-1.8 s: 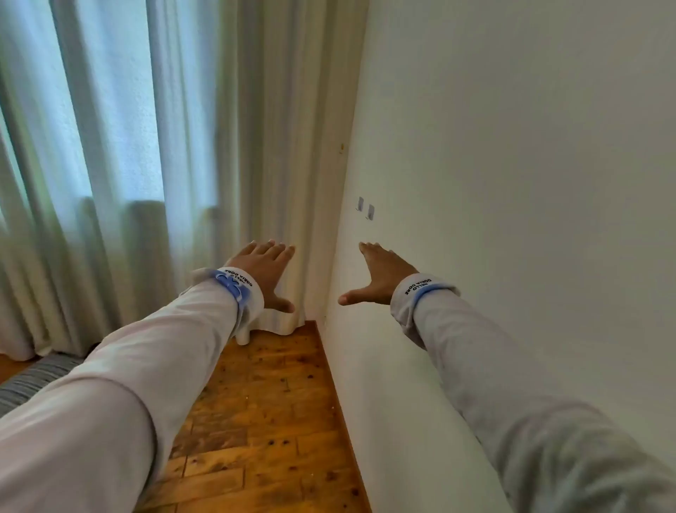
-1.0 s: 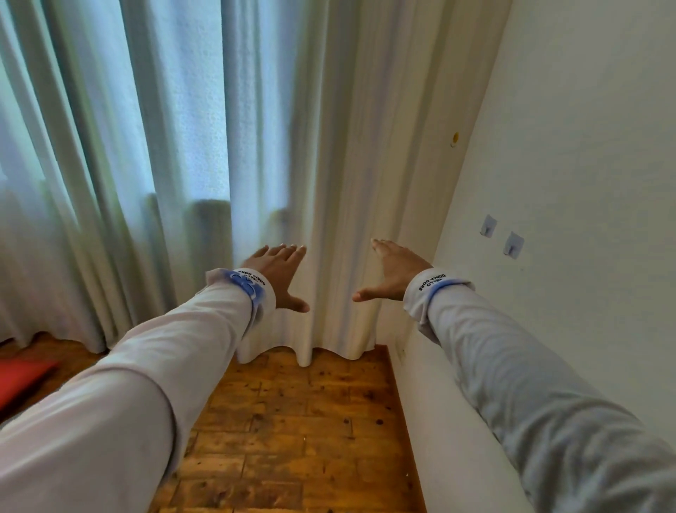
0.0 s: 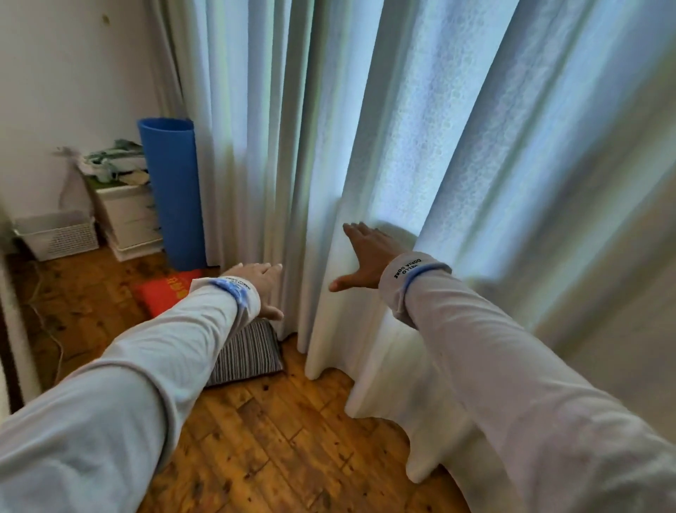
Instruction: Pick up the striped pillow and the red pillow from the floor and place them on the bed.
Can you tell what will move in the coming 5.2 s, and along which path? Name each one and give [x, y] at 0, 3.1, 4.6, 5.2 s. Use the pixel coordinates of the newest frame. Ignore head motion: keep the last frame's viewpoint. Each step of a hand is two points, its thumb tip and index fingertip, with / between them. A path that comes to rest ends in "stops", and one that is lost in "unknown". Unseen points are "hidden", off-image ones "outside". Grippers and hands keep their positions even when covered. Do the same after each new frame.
striped pillow: [241, 349] [176, 303] outside hidden
left hand: [284, 315]/[280, 260] [136, 326]/[151, 331] outside [136, 239]/[134, 254]
right hand: [330, 287]/[346, 223] [177, 270]/[192, 271] outside [160, 235]/[166, 231]

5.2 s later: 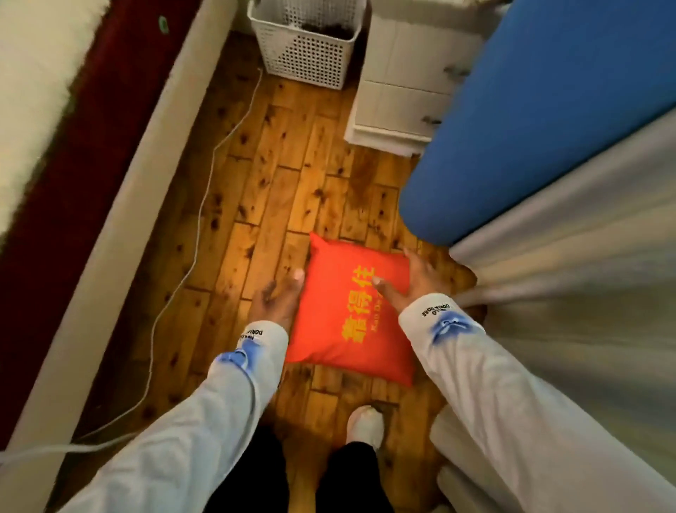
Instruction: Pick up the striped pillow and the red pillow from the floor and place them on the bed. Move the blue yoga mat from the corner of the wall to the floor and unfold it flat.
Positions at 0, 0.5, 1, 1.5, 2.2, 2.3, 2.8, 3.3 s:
red pillow with yellow lettering: [354, 307] [354, 307] [351, 313] [251, 140] outside outside outside outside
left hand: [303, 268]/[286, 283] [346, 283]/[316, 285] [333, 284]/[305, 284] [145, 65]/[146, 110] outside outside outside outside
right hand: [373, 278]/[405, 248] [380, 304]/[406, 298] [393, 298]/[412, 310] [317, 104]/[329, 116] outside outside outside unknown

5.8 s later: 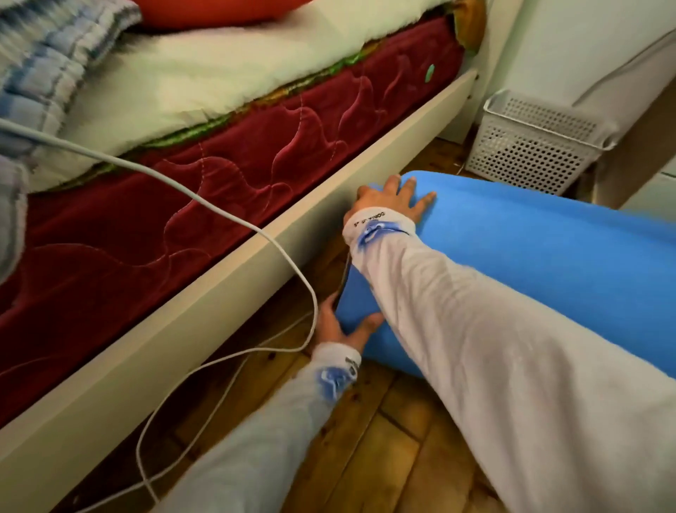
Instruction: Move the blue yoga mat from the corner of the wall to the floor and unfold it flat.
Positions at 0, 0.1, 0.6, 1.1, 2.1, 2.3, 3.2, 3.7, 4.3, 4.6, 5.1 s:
blue yoga mat: [528, 264] [537, 283] [623, 335] outside hidden hidden hidden hidden hidden [422, 403] [422, 403]
left hand: [391, 324]/[339, 293] [389, 333]/[350, 291] [564, 363]/[611, 263] outside unknown
right hand: [362, 210]/[367, 196] [371, 229]/[375, 215] [607, 294]/[648, 253] outside unknown

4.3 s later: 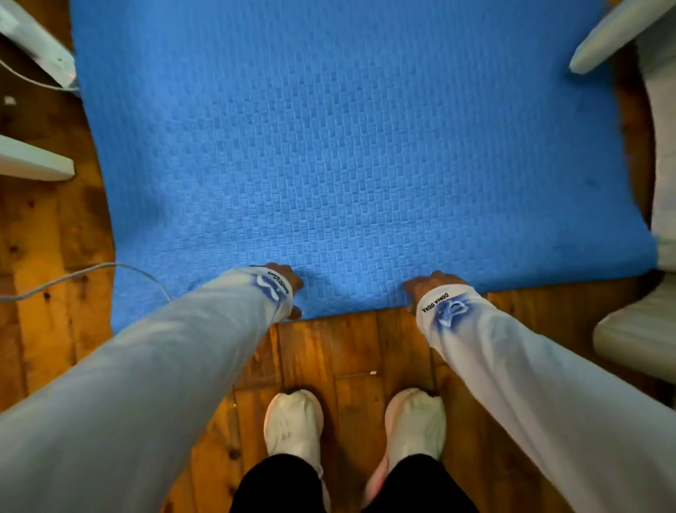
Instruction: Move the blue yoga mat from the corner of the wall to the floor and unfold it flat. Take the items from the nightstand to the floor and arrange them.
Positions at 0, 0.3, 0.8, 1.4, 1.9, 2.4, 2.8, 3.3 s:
blue yoga mat: [354, 153] outside stops
left hand: [299, 306]/[297, 283] [273, 309]/[272, 270] unknown
right hand: [415, 298]/[409, 288] [439, 301]/[430, 290] unknown

